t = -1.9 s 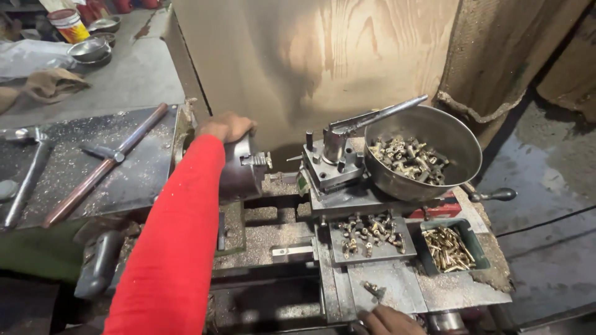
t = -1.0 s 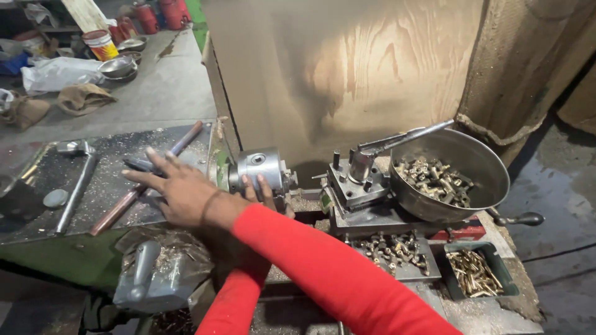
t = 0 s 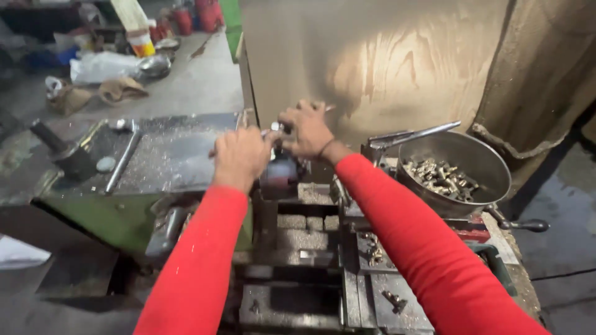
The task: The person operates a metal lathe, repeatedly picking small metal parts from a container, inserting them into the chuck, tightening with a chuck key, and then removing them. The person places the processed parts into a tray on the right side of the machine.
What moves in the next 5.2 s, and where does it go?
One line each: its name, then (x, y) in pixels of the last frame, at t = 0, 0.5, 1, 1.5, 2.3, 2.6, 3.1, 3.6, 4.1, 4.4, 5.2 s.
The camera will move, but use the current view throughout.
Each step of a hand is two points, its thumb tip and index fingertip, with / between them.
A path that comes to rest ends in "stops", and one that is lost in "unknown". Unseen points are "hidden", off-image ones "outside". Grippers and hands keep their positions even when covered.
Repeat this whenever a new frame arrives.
T-handle chuck key: (276, 133) (281, 142) (285, 146) (282, 154) (283, 133) (285, 129) stops
small brass fitting: hidden hidden hidden (315, 176) (330, 210) (321, 215) hidden hidden hidden hidden hidden
left hand: (278, 134)/(251, 144) (284, 143)/(264, 153) (291, 157)/(264, 165) (320, 152)/(284, 141) (294, 137)/(283, 122) (290, 137)/(284, 124) (298, 140)/(292, 133) (288, 136)/(278, 123) stops
right hand: (279, 146)/(281, 123) (288, 149)/(283, 135) (303, 167)/(319, 147) (317, 172)/(315, 171) (323, 213)/(339, 200) (318, 222)/(329, 211) (310, 333)/(311, 330) (323, 289)/(317, 271) (432, 170)/(430, 160) (426, 167)/(431, 161) (328, 193)/(329, 188)

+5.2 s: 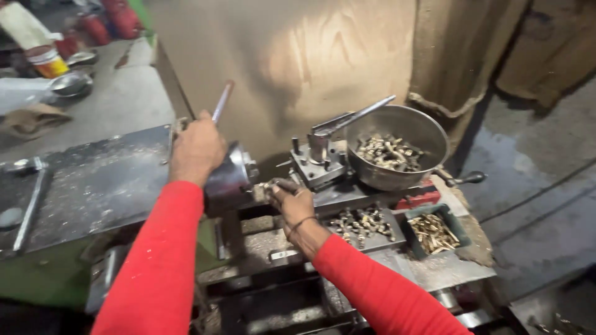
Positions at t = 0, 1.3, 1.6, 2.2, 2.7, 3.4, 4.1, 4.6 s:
T-handle chuck key: (210, 127) (211, 140) (208, 141) (211, 141) (215, 155) (145, 162) (108, 171) (108, 171)
small brass fitting: (264, 191) (261, 171) stops
steel carriage handwheel: (470, 319) (470, 319) (470, 319) (470, 319) (470, 319) (470, 319) (439, 304) (433, 303)
left hand: (214, 136)/(205, 126) (199, 156)/(181, 138) (204, 155)/(195, 149) (215, 159)/(193, 150) (222, 170)/(196, 162) (139, 177)/(121, 173) (125, 256)/(76, 238) (118, 250)/(66, 236)
right hand: (274, 187)/(274, 181) (266, 165)/(263, 164) (244, 135)/(255, 104) (232, 156)/(248, 145) (234, 171)/(250, 165) (459, 317)/(508, 304) outside/(425, 315) outside/(421, 317)

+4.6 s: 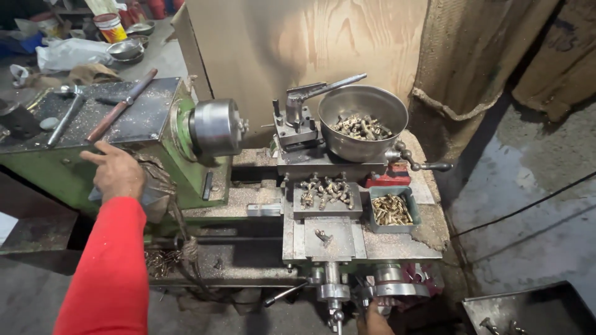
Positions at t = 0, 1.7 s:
right hand: (358, 319)/(378, 296) (394, 325)/(404, 310)

